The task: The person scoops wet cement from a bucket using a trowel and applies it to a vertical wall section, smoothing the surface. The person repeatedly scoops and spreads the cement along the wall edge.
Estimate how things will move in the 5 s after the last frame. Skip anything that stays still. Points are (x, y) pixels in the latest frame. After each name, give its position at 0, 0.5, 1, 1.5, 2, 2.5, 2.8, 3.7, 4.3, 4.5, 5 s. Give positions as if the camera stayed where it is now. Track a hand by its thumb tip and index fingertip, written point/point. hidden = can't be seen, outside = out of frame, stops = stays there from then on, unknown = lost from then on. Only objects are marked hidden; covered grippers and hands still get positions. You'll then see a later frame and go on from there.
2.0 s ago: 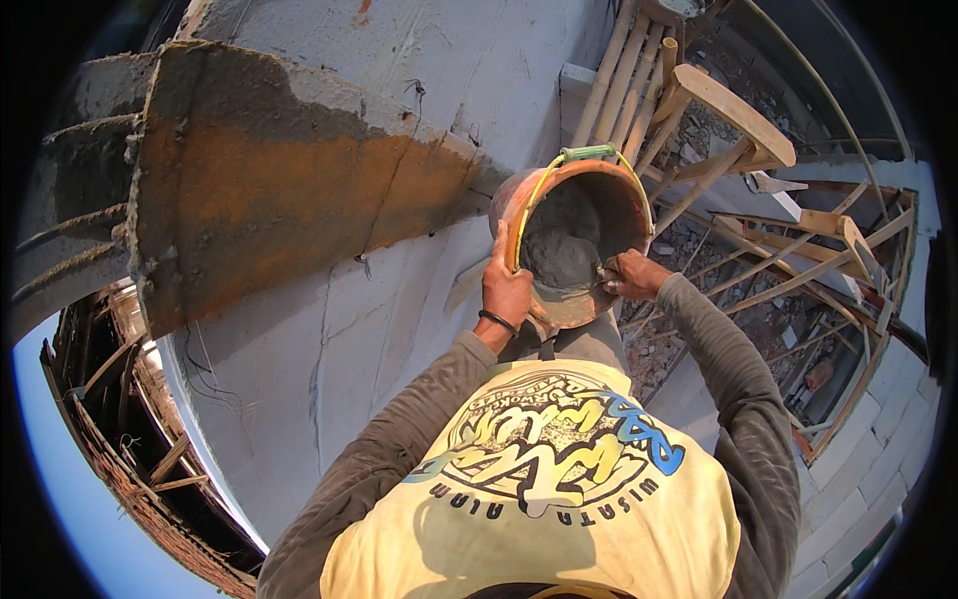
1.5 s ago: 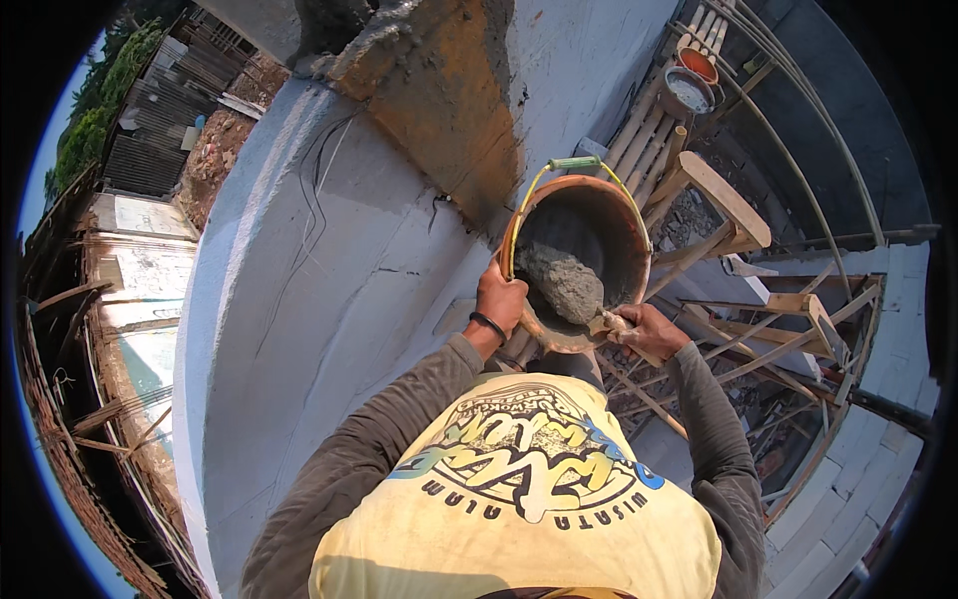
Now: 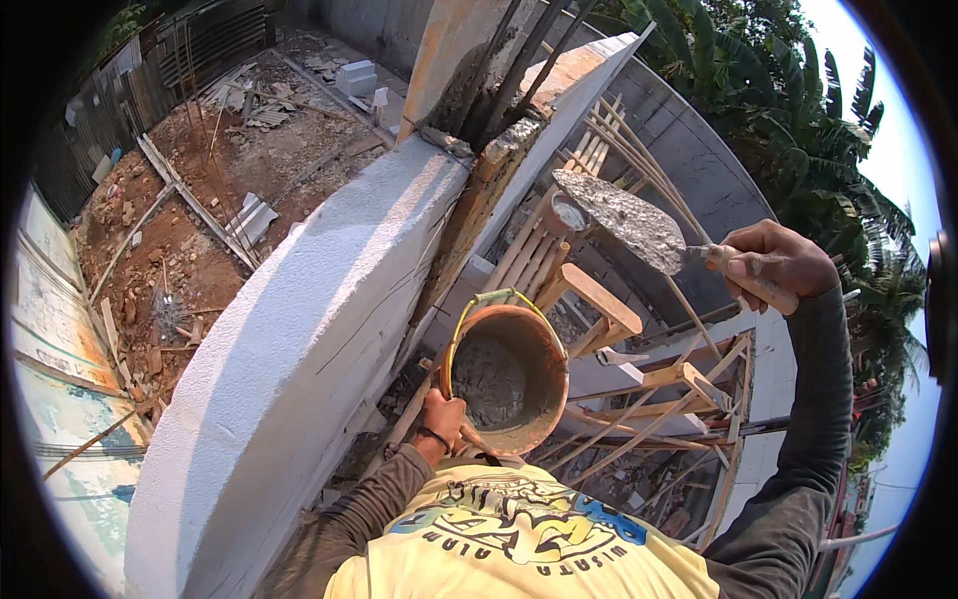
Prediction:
orange bucket with yellow and green handle: (504, 379) (508, 378) (523, 362) (519, 380) (528, 359) (529, 362) (530, 372) (513, 368) (536, 357) (532, 363) (539, 358)
steel trowel with wooden handle: (659, 240) (519, 385) (538, 367) (508, 420) (570, 387) (705, 226) (623, 79) (533, 367) (547, 382) (526, 408) (538, 393)
left hand: (459, 402)/(452, 399) (463, 398)/(461, 370) (482, 377)/(469, 335) (479, 392)/(466, 353) (479, 378)/(475, 363) (478, 389)/(474, 378) (482, 396)/(477, 387) (468, 390)/(466, 367) (495, 379)/(491, 329) (492, 384)/(488, 336) (492, 378)/(487, 348)
right hand: (740, 269)/(731, 277) (541, 414)/(538, 400) (562, 380)/(560, 375) (535, 438)/(526, 437) (606, 426)/(601, 418) (801, 253)/(780, 254) (687, 44)/(715, 53) (564, 402)/(559, 387) (561, 397)/(562, 394) (542, 417)/(536, 416) (574, 426)/(563, 421)

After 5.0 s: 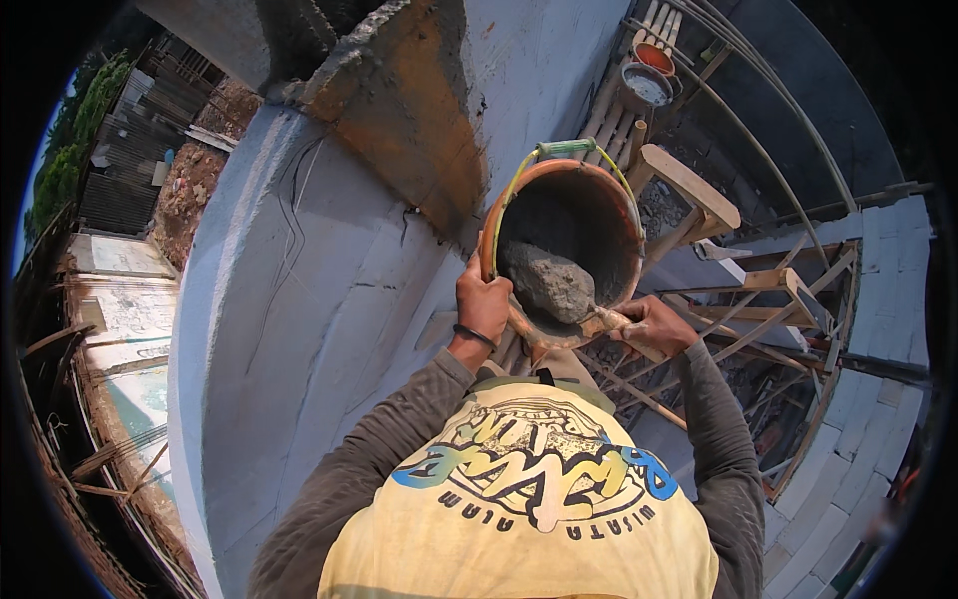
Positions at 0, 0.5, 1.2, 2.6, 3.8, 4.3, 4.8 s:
orange bucket with yellow and green handle: (563, 252) (553, 242) (554, 260) (538, 266) (561, 236) (578, 263) (552, 272)
steel trowel with wooden handle: (569, 294) (668, 243) hidden (560, 302) (639, 271) outside (623, 22)
left hand: (505, 282)/(498, 248) (496, 275)/(494, 262) (501, 290)/(501, 290) (488, 295)/(479, 246) (503, 271)/(495, 255) (525, 294)/(519, 285) (497, 303)/(490, 296)
right hand: (614, 335)/(604, 326) (770, 321)/(748, 297) unknown

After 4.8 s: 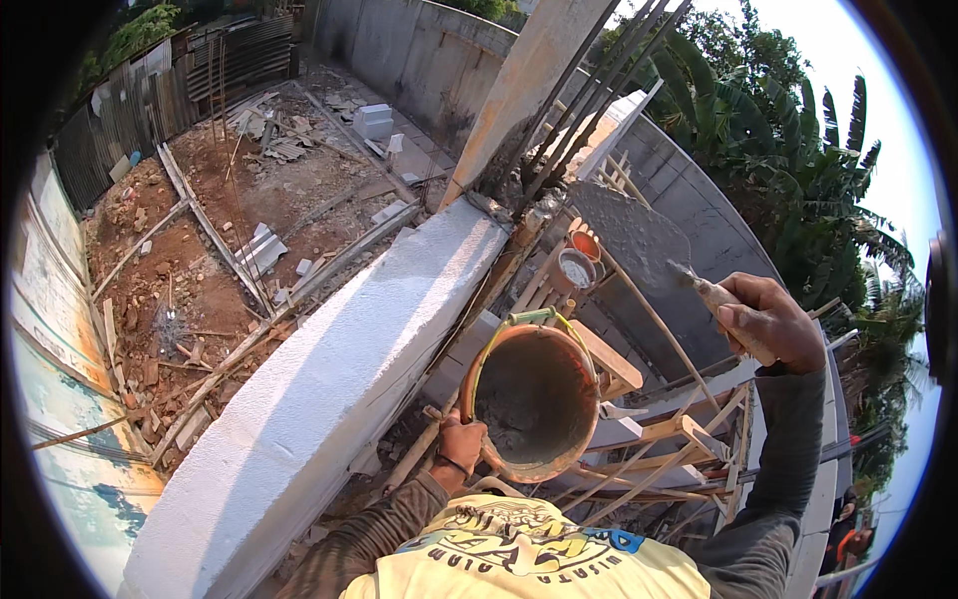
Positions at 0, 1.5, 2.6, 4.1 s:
orange bucket with yellow and green handle: (530, 401) (513, 414) (501, 397) (505, 421)
steel trowel with wooden handle: (666, 258) (587, 127) (572, 143) (621, 120)
left hand: (482, 424)/(474, 419) (475, 436)/(468, 429) (462, 426)/(453, 410) (464, 445)/(460, 435)
right hand: (723, 309)/(717, 311) (662, 140)/(643, 105) (635, 149)/(607, 117) (681, 143)/(681, 115)

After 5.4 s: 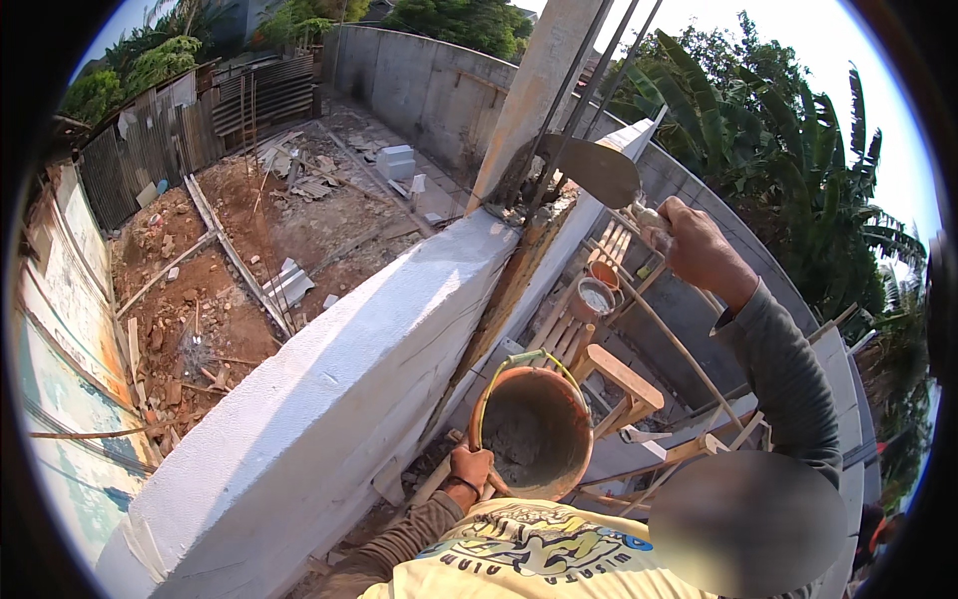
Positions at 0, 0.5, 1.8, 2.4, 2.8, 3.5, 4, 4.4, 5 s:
orange bucket with yellow and green handle: (530, 431) (525, 435) (520, 432) (519, 432) (526, 441) (524, 444) (520, 444) stops
steel trowel with wooden handle: (611, 180) (600, 210) (644, 222) (612, 249) (585, 192) (570, 182) (583, 184) (590, 180) (612, 215)
right hand: (648, 234)/(659, 227) (621, 272)/(632, 252) (690, 280)/(688, 249) (659, 315)/(655, 272) (656, 229)/(655, 211) (635, 183)/(649, 184) (662, 208)/(666, 209) (665, 199)/(665, 190) (646, 289)/(654, 265)

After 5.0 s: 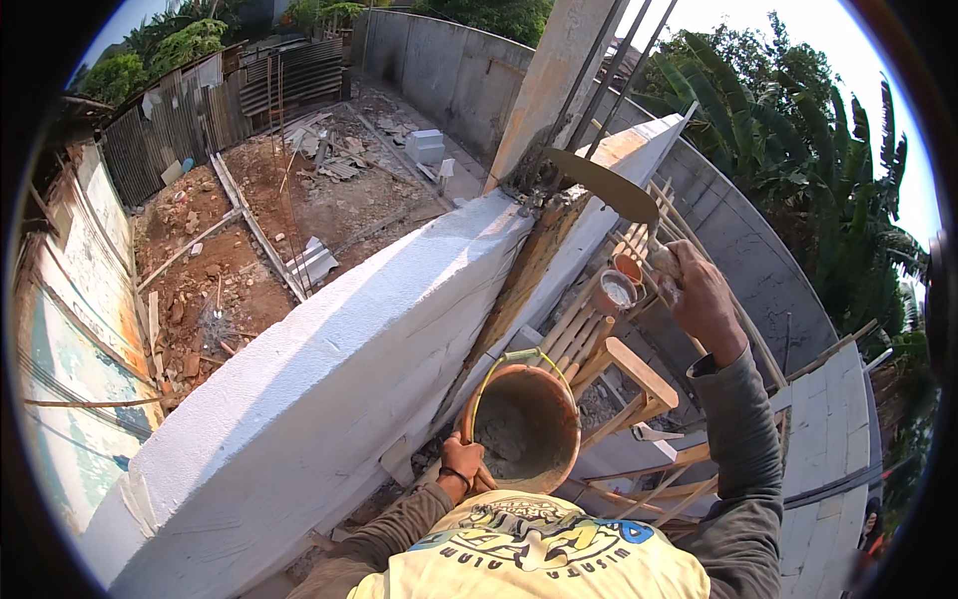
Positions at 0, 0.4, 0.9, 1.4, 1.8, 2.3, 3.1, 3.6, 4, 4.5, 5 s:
orange bucket with yellow and green handle: (519, 428) (502, 432) (502, 428) hidden hidden hidden hidden hidden hidden (521, 423) (528, 402)
steel trowel with wooden handle: (629, 202) (601, 271) (433, 71) (456, 150) (488, 169) (471, 145) (432, 175) (451, 159) (679, 248) (534, 412) (541, 415)
left hand: (479, 448)/(473, 441) (456, 454)/(453, 443) (467, 456)/(461, 446) (474, 467)/(469, 462) (471, 463)/(467, 458) (470, 459)/(466, 452) (483, 463)/(478, 455) (481, 464)/(476, 454) (471, 454)/(466, 442) (479, 437)/(478, 426) (494, 415)/(494, 379)
right hand: (660, 280)/(669, 256) (575, 335)/(583, 325) (501, 87)/(483, 53) (488, 125)/(490, 116) (509, 127)/(508, 121) (509, 128)/(510, 119) (468, 156)/(476, 152) (481, 138)/(477, 128) (710, 298)/(711, 286) (540, 435)/(541, 426) (553, 430)/(554, 425)

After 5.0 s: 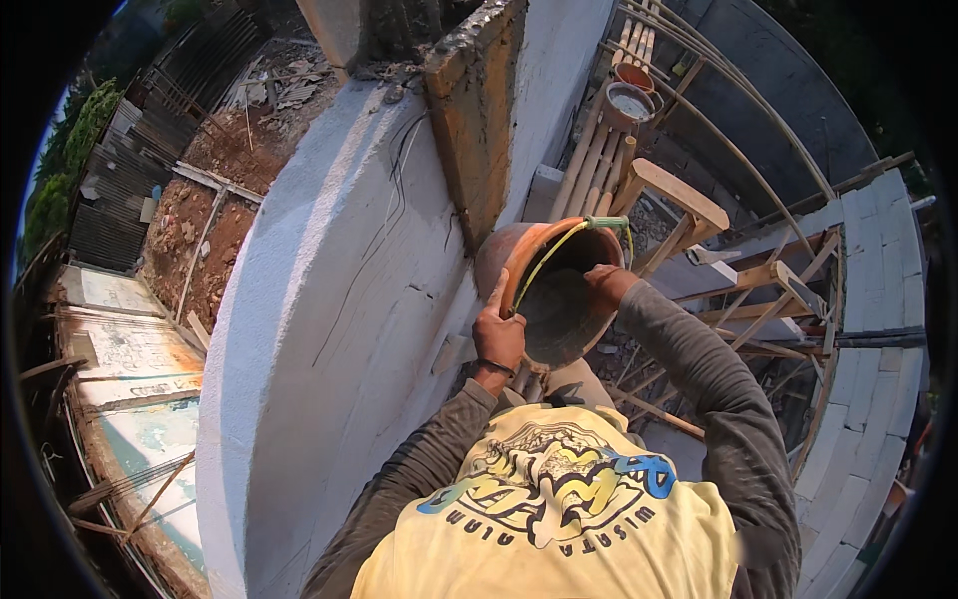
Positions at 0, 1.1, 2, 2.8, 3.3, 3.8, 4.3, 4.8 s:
orange bucket with yellow and green handle: (551, 291) (581, 261) (585, 291) (582, 289) (594, 289) (585, 289) (596, 269) (616, 295)
steel trowel with wooden handle: (576, 288) (664, 287) (699, 42) (624, 279) (614, 303) (580, 322) (712, 270) outside
left hand: (515, 319)/(503, 275) (527, 300)/(517, 282) (535, 327)/(526, 304) (525, 319)/(516, 273) (543, 322)/(538, 269) (527, 330)/(520, 298) (543, 304)/(536, 289) (565, 330)/(560, 323)
right hand: (595, 305)/(595, 296) (714, 349)/(711, 339) (820, 104)/(831, 121) (632, 310)/(634, 295) (631, 327)/(629, 319) (610, 358)/(600, 351) (789, 332)/(763, 318) outside

